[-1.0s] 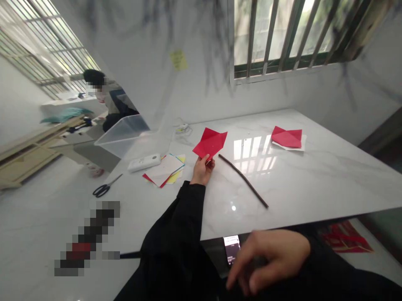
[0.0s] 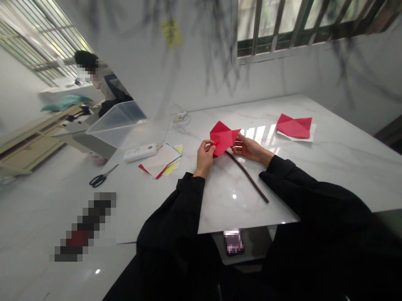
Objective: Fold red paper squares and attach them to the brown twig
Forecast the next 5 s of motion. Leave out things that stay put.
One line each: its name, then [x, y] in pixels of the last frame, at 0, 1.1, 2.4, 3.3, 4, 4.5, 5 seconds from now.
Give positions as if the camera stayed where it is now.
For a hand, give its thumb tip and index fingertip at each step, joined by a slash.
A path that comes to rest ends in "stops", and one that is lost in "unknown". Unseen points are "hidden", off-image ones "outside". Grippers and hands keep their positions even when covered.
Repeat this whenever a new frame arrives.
folded red paper square: [224, 138] [225, 150] [237, 140] [224, 145] [227, 138] [227, 138] [224, 142]
left hand: [218, 146]/[214, 144] [224, 147]/[220, 144] [231, 156]/[229, 141] [225, 148]/[215, 135] [226, 147]/[218, 134] [228, 151]/[225, 142] [226, 149]/[212, 132]
right hand: [235, 135]/[232, 142] [229, 147]/[229, 153] [237, 136]/[237, 138] [228, 148]/[227, 152] [232, 142]/[231, 146] [231, 142]/[232, 148] [228, 148]/[230, 155]

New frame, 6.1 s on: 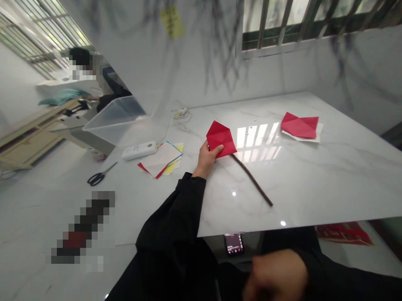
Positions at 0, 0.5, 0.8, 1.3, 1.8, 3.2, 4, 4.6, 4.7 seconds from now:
folded red paper square: [221, 140] [220, 139] [219, 139] [226, 141] [231, 152] [227, 150] [221, 148] stops
left hand: [223, 145]/[218, 139] [223, 145]/[219, 142] [223, 145]/[219, 142] [227, 148]/[223, 140] [232, 157]/[229, 145] [227, 149]/[224, 144] [223, 148]/[220, 145] stops

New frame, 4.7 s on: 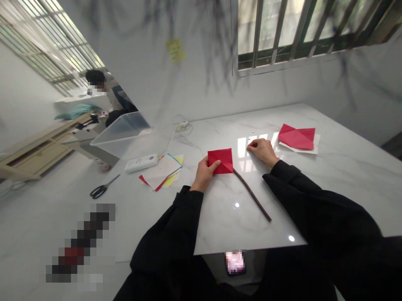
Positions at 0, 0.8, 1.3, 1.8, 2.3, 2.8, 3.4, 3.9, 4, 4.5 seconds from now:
right hand: [249, 148]/[248, 148] [237, 153]/[237, 152] [238, 153]/[238, 155] [234, 161]/[236, 163] [229, 164]/[231, 165] [230, 164]/[231, 163] [228, 165]/[230, 165] stops

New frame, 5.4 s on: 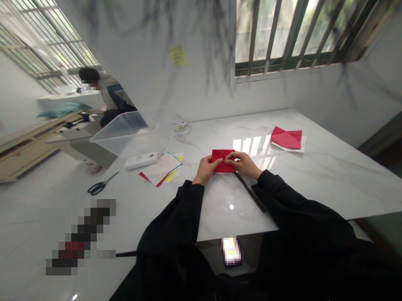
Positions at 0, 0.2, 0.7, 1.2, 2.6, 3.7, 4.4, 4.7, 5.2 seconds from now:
right hand: [226, 161]/[226, 162] [226, 161]/[226, 162] [225, 161]/[226, 162] [226, 162]/[226, 162] [225, 161]/[225, 161] [225, 160]/[226, 154] [225, 160]/[227, 157] stops

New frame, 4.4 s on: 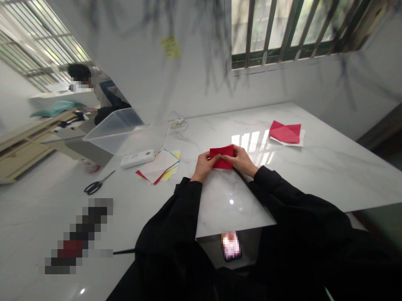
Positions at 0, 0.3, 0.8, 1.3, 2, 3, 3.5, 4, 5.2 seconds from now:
folded red paper square: [222, 157] [221, 158] [221, 158] [221, 157] [238, 140] [230, 152] [232, 155] stops
brown twig: [248, 185] [248, 185] [248, 185] [248, 185] [248, 185] [202, 179] [205, 183] stops
left hand: [222, 154]/[221, 153] [222, 155]/[221, 153] [222, 155]/[221, 154] [220, 154]/[220, 152] [210, 149]/[210, 150] [219, 151]/[220, 148] [224, 155]/[226, 152] stops
right hand: [222, 156]/[224, 153] [222, 156]/[224, 153] [222, 157]/[224, 153] [221, 156]/[222, 151] [239, 139]/[239, 138] [230, 153]/[231, 151] stops

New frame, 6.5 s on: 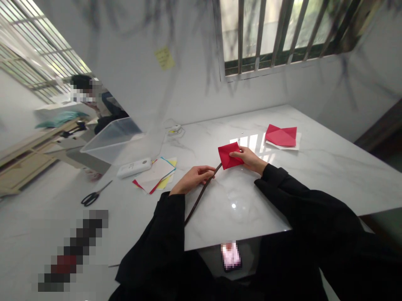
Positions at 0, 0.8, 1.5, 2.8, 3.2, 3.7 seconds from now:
folded red paper square: [231, 156] [215, 146] stops
left hand: [215, 173]/[217, 172] [211, 168]/[210, 165] stops
right hand: [230, 154]/[230, 151] [230, 149]/[230, 142] [225, 151]/[223, 156] [230, 161]/[227, 165] [230, 160]/[225, 159] [230, 159]/[226, 157]

